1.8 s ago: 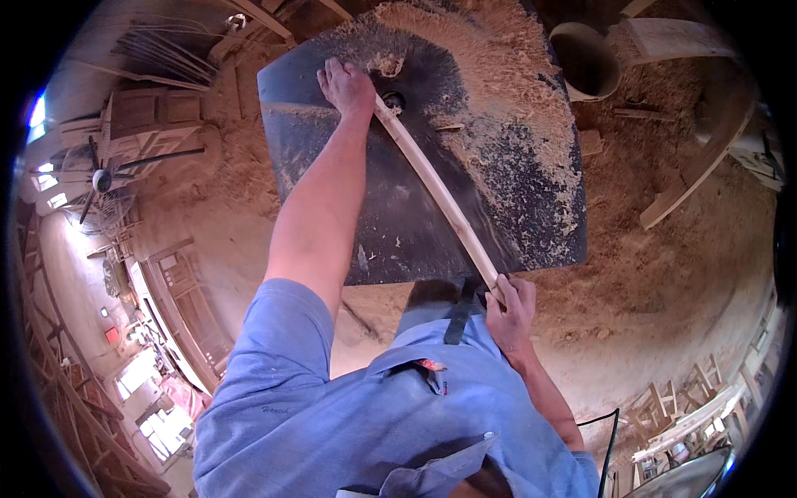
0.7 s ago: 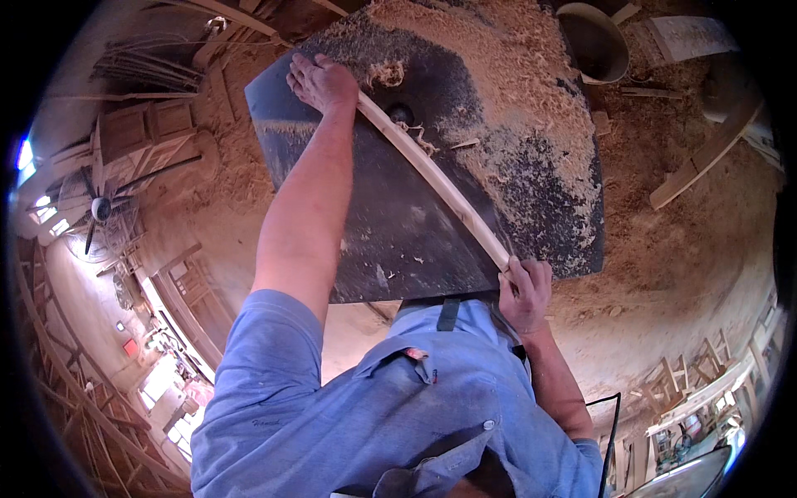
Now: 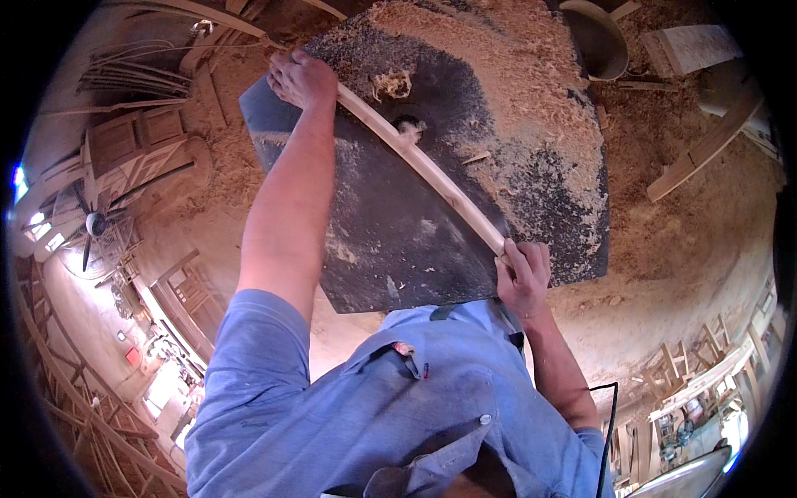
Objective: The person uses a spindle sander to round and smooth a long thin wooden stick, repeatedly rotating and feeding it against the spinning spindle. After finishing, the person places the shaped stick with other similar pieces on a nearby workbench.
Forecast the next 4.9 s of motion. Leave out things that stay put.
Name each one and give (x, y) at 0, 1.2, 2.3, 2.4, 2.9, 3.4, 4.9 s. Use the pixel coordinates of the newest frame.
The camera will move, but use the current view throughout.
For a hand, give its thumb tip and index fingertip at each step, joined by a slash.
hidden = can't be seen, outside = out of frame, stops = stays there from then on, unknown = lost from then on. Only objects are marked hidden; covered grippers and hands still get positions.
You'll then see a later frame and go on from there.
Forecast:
long curved pale wooden stick: (413, 154) (413, 154) (393, 139) (393, 140) (408, 150) (383, 132) (362, 121)
left hand: (295, 51)/(273, 55) (308, 61)/(295, 59) (328, 73)/(293, 79) (325, 73)/(293, 78) (335, 83)/(307, 83) (322, 74)/(283, 71) (295, 74)/(255, 74)
right hand: (504, 262)/(508, 242) (506, 265)/(511, 245) (468, 213)/(471, 194) (468, 213)/(471, 195) (484, 231)/(487, 211) (463, 210)/(463, 184) (422, 218)/(408, 185)

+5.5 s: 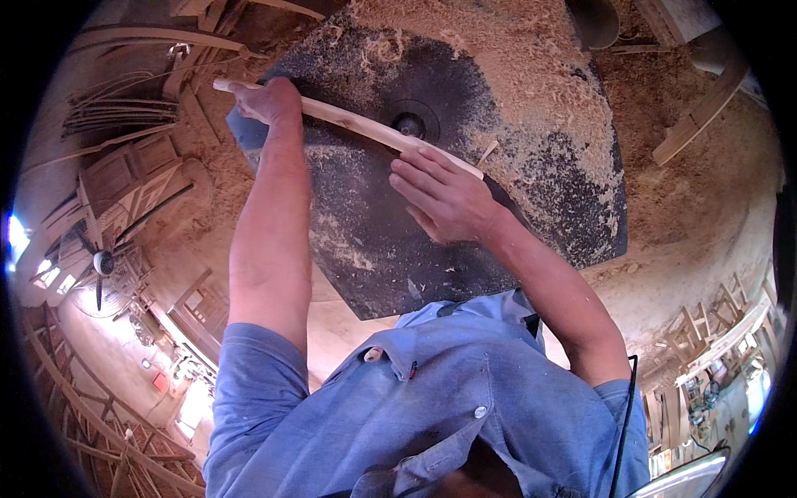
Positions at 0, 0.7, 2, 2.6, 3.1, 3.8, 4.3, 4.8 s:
long curved pale wooden stick: (344, 118) (325, 116) (278, 161) (216, 206) (514, 248) (482, 242) (478, 225) (475, 221)
left hand: (270, 80)/(229, 90) (254, 87)/(214, 98) (217, 151)/(193, 175) (132, 214)/(125, 214) (591, 302)/(609, 296) (462, 218)/(427, 205) (463, 207)/(429, 191) (460, 200)/(427, 184)
right hand: (419, 209)/(398, 177) (394, 200)/(373, 167) (347, 206)/(320, 189) (469, 267)/(451, 261) (619, 342)/(633, 322) (549, 314)/(558, 305) (540, 308)/(547, 302) (539, 306)/(544, 299)

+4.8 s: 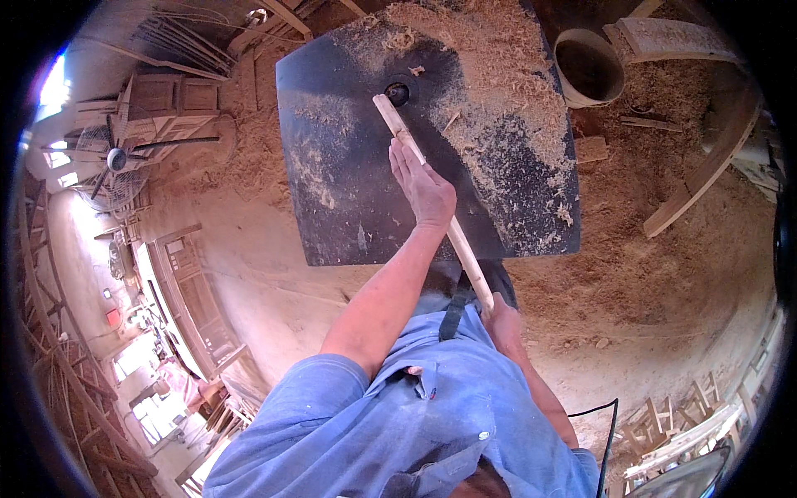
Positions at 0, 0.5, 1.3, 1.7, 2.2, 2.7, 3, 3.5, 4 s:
left hand: (425, 166)/(401, 144) (427, 165)/(405, 142) (429, 169)/(407, 146) (428, 164)/(407, 141) (429, 166)/(408, 142) (424, 153)/(402, 131) (418, 145)/(398, 124) (417, 144)/(397, 122) (416, 141)/(396, 116)
right hand: (485, 311)/(492, 305) (479, 310)/(485, 306) (474, 314)/(482, 310) (478, 309)/(485, 305) (480, 312)/(488, 308) (481, 301)/(488, 299) (481, 296)/(487, 290) (481, 294)/(486, 290) (479, 292)/(485, 284)

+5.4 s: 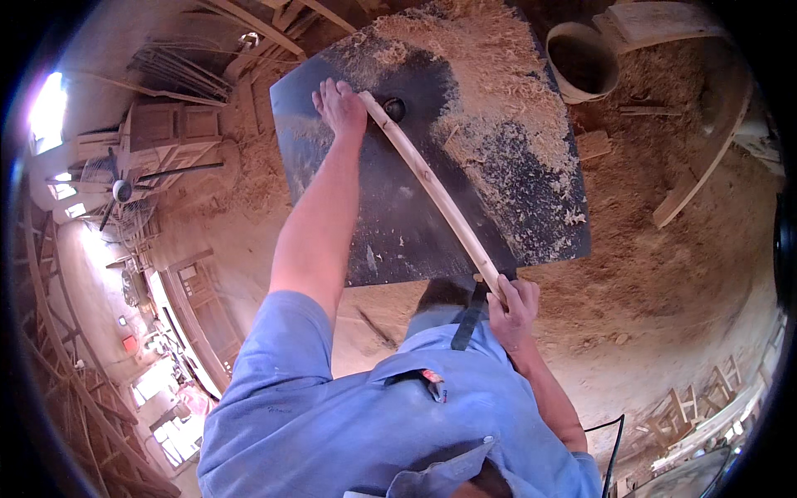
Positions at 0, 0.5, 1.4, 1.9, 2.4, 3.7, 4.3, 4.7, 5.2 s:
long curved pale wooden stick: (430, 182) (430, 178) (423, 164) (425, 170) (413, 151) (403, 138) (388, 127) (383, 125) (393, 127)
left hand: (344, 84)/(335, 76) (350, 64)/(335, 59) (342, 66)/(323, 53) (347, 75)/(323, 60) (335, 68)/(310, 56) (331, 65)/(309, 58) (321, 67)/(296, 61) (323, 69)/(301, 63) (334, 73)/(304, 65)
right hand: (494, 297)/(501, 278) (492, 293)/(499, 273) (491, 273)/(498, 252) (496, 279)/(503, 259) (491, 257)/(496, 236) (477, 233)/(482, 207) (463, 207)/(466, 183) (452, 192)/(455, 168) (455, 193)/(450, 170)

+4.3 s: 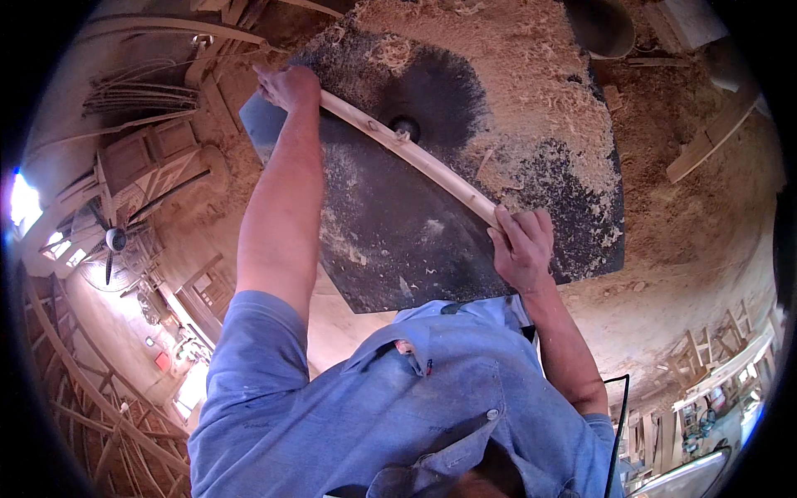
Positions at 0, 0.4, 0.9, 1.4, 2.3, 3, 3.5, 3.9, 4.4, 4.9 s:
long curved pale wooden stick: (394, 141) (385, 134) (400, 142) (371, 136) (375, 129) (360, 123) (351, 119) (368, 126) (354, 121) (346, 119)
left hand: (289, 71)/(257, 70) (292, 70)/(264, 68) (308, 77)/(268, 75) (287, 80)/(252, 77) (312, 84)/(252, 81) (298, 81)/(249, 76) (292, 78)/(242, 76) (301, 88)/(245, 84) (289, 82)/(244, 82) (280, 81)/(234, 83)
right hand: (496, 232)/(500, 210) (483, 217)/(486, 194) (486, 219)/(481, 199) (466, 205)/(458, 184) (445, 230)/(426, 201) (432, 228)/(408, 192) (420, 222)/(398, 185) (442, 224)/(420, 197) (425, 216)/(401, 186) (414, 211)/(387, 178)

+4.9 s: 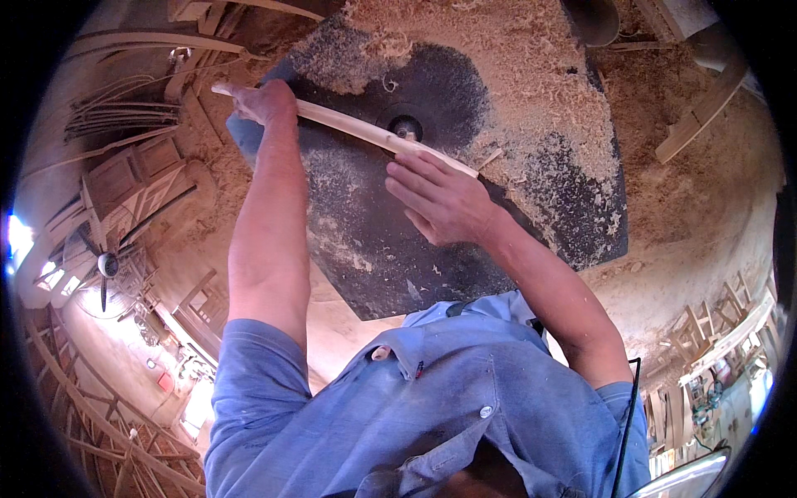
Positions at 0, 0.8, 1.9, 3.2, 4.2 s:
long curved pale wooden stick: (341, 122) (320, 120) (287, 129) (309, 362) (482, 260)
left hand: (268, 86)/(220, 92) (248, 88)/(202, 103) (227, 111)/(193, 133) (227, 368)/(214, 346) (343, 289)/(337, 276)
right hand: (419, 212)/(391, 181) (388, 201)/(366, 170) (352, 187)/(327, 165) (502, 353)/(497, 338) (538, 342)/(548, 321)

